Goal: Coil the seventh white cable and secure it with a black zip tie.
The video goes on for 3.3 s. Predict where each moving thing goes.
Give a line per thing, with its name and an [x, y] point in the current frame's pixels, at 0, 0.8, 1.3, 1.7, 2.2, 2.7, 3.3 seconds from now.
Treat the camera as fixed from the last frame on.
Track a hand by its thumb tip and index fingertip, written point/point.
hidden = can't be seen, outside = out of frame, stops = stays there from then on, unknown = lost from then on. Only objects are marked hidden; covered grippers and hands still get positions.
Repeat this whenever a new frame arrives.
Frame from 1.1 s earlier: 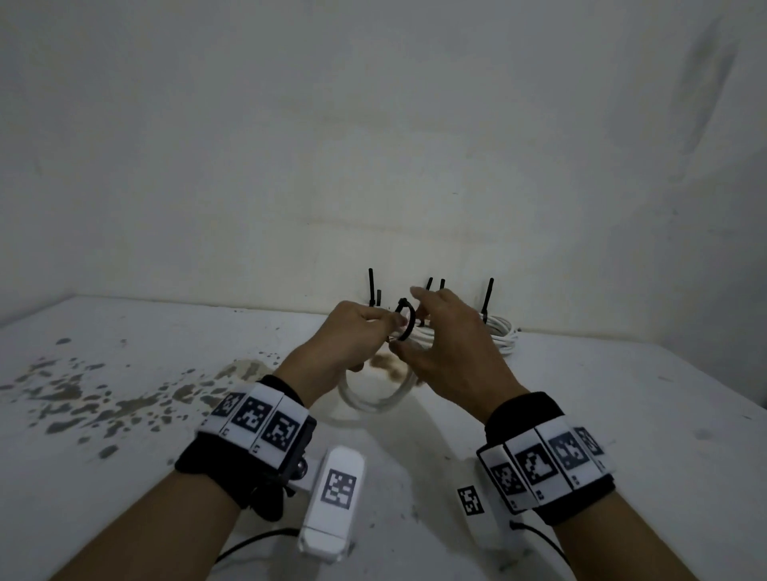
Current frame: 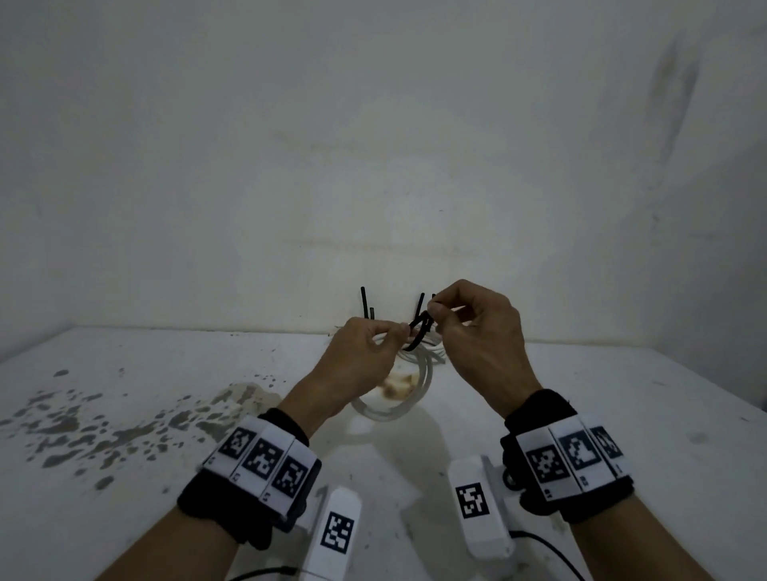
coiled white cable: [393, 383] [400, 387] [378, 369] [366, 391] [373, 403] [379, 418] [368, 377]
black zip tie: [419, 331] [431, 313] [385, 363] [380, 382] hidden hidden [369, 334]
left hand: [403, 319]/[415, 333] [401, 313]/[413, 331] [359, 313]/[358, 335] [360, 346]/[360, 354] [371, 336]/[383, 360] [374, 348]/[377, 368] [340, 359]/[354, 364]
right hand: [438, 305]/[435, 312] [457, 271]/[453, 283] [396, 375]/[396, 334] [379, 385]/[389, 340] [380, 348]/[370, 349] [382, 368]/[384, 366] [381, 380]/[380, 379]

